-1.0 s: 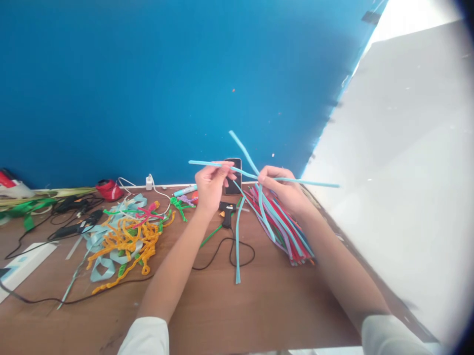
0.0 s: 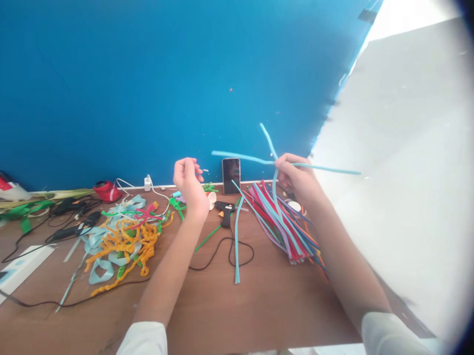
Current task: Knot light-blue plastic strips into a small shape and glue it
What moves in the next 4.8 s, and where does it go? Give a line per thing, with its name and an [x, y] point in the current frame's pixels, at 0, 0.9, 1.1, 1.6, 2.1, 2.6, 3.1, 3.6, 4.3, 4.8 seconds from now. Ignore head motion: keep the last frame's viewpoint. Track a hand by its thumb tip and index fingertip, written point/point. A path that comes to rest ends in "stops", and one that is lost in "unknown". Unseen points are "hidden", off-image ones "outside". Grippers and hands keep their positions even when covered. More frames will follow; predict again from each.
bunch of light-blue strips: [277, 164] [249, 178] [249, 178] [250, 177] [252, 176] [250, 178] [243, 172] stops
left hand: [189, 158]/[194, 164] [251, 179]/[249, 186] [250, 177]/[249, 186] [253, 180]/[253, 184] [256, 178]/[253, 184] [254, 174]/[246, 185] [247, 171]/[244, 179] [243, 169]/[240, 176] stops
right hand: [275, 163]/[281, 172] [255, 175]/[261, 181] [257, 174]/[260, 177] [258, 178]/[256, 171] [256, 171]/[258, 179] [257, 177]/[259, 183] [276, 163]/[276, 169] [307, 146]/[303, 155] [247, 185]/[244, 186] [250, 179]/[248, 188]

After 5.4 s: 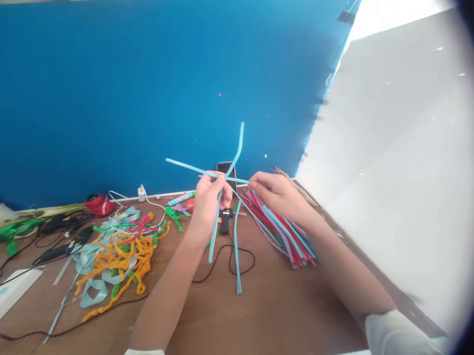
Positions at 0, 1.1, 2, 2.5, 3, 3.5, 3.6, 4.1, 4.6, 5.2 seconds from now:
bunch of light-blue strips: [225, 178] [226, 173] [224, 173] [234, 180] [237, 187] stops
left hand: [228, 174]/[222, 178] [228, 174]/[230, 181] [223, 171]/[229, 176] [237, 180]/[234, 184] [241, 181]/[236, 192] [248, 188]/[245, 191] [248, 190]/[247, 193] [239, 182]/[243, 194] [234, 175]/[237, 188] [239, 181]/[239, 193]
right hand: [252, 184]/[253, 195] [249, 190]/[246, 199] [244, 202]/[251, 213] [252, 187]/[241, 180] [245, 198]/[237, 195] [242, 193]/[243, 199] [241, 194]/[244, 201] [242, 193]/[247, 200] [244, 186]/[248, 196] [241, 186]/[245, 197]

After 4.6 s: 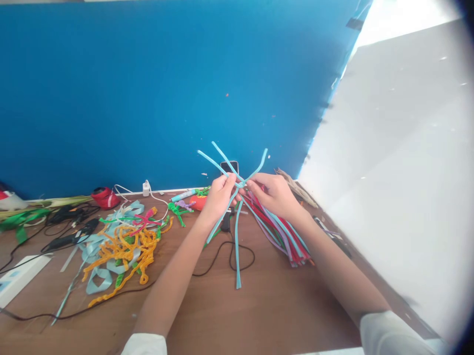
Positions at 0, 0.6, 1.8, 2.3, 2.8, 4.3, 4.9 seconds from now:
bunch of light-blue strips: [243, 183] [243, 185] [243, 186] [244, 186] [241, 185] [273, 167] [263, 176]
left hand: [239, 172]/[242, 185] [244, 178]/[243, 190] [248, 186]/[241, 202] [244, 183]/[236, 199] [242, 180]/[240, 201] [262, 211]/[254, 217] [249, 188]/[245, 185]
right hand: [248, 183]/[251, 193] [246, 183]/[249, 194] [247, 184]/[236, 181] [247, 184]/[237, 186] [247, 185]/[240, 186] [279, 157]/[275, 166] [271, 160]/[267, 171]

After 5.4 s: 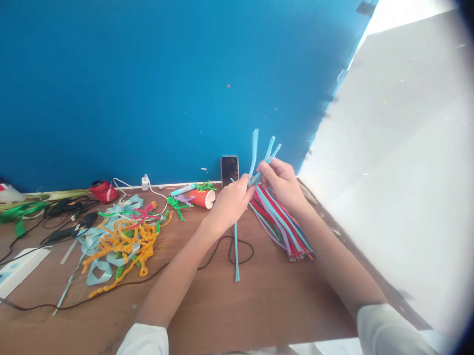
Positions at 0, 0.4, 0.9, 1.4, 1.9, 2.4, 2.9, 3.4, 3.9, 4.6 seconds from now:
bunch of light-blue strips: [258, 171] [256, 170] [255, 170] [251, 170] [255, 169] [251, 171] [271, 181] [273, 179] [268, 171] [278, 167]
left hand: [254, 188]/[253, 186] [253, 187]/[254, 189] [260, 188]/[258, 192] [258, 181]/[255, 187] [262, 182]/[254, 194] [259, 179]/[255, 193] [271, 203]/[260, 215] [262, 193]/[253, 210] [253, 179]/[245, 197] [256, 178]/[246, 196]
right hand: [261, 162]/[260, 174] [255, 167]/[255, 176] [252, 170]/[260, 180] [250, 175]/[254, 179] [253, 170]/[263, 181] [256, 168]/[260, 174] [253, 175]/[253, 193] [261, 164]/[254, 186] [253, 183]/[234, 184] [254, 185]/[256, 183]

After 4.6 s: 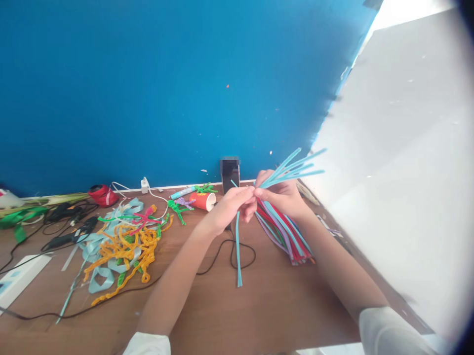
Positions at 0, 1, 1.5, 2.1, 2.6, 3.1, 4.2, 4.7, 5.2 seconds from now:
bunch of light-blue strips: [280, 176] [273, 177] [280, 184] [289, 186] [269, 204] [257, 204] [253, 186] [263, 177] [244, 188]
left hand: [257, 187]/[247, 205] [248, 187]/[251, 201] [263, 195]/[259, 214] [263, 199]/[255, 220] [248, 222]/[242, 230] [236, 218]/[226, 229] [227, 194]/[227, 198] [232, 188]/[233, 194] [229, 184]/[227, 191]
right hand: [256, 195]/[258, 191] [254, 185]/[254, 188] [262, 194]/[263, 193] [265, 197]/[267, 201] [250, 209]/[256, 213] [251, 195]/[258, 206] [263, 181]/[264, 186] [275, 174]/[272, 176] [269, 179]/[268, 164]

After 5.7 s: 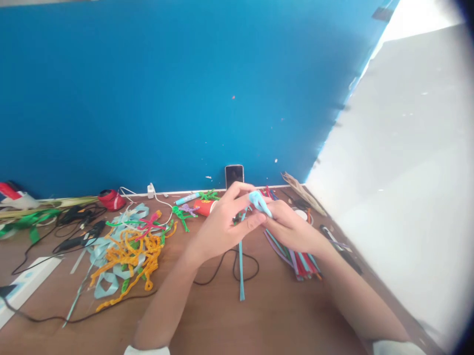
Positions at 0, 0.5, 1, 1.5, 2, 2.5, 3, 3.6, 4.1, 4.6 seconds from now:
bunch of light-blue strips: [256, 202] [218, 184] [225, 191] [224, 190] [226, 184] [231, 184] [242, 186] [228, 183] [219, 181] [236, 183]
single light-blue strip: [259, 219] [259, 219] [259, 219] [259, 219] [256, 218] [264, 183] [248, 182] [251, 186] [249, 185] [244, 192]
left hand: [265, 216]/[268, 210] [220, 180]/[225, 196] [239, 188]/[241, 193] [235, 182]/[236, 197] [226, 178]/[231, 194] [233, 187]/[238, 185] [246, 191]/[246, 198] [226, 175]/[234, 190] [217, 171]/[225, 191] [237, 183]/[236, 190]
right hand: [254, 214]/[256, 229] [245, 209]/[246, 212] [250, 222]/[250, 218] [248, 217]/[252, 217] [248, 221]/[253, 220] [267, 189]/[262, 187] [259, 195]/[252, 196] [261, 199]/[255, 204] [270, 195]/[262, 198] [256, 200]/[250, 198]

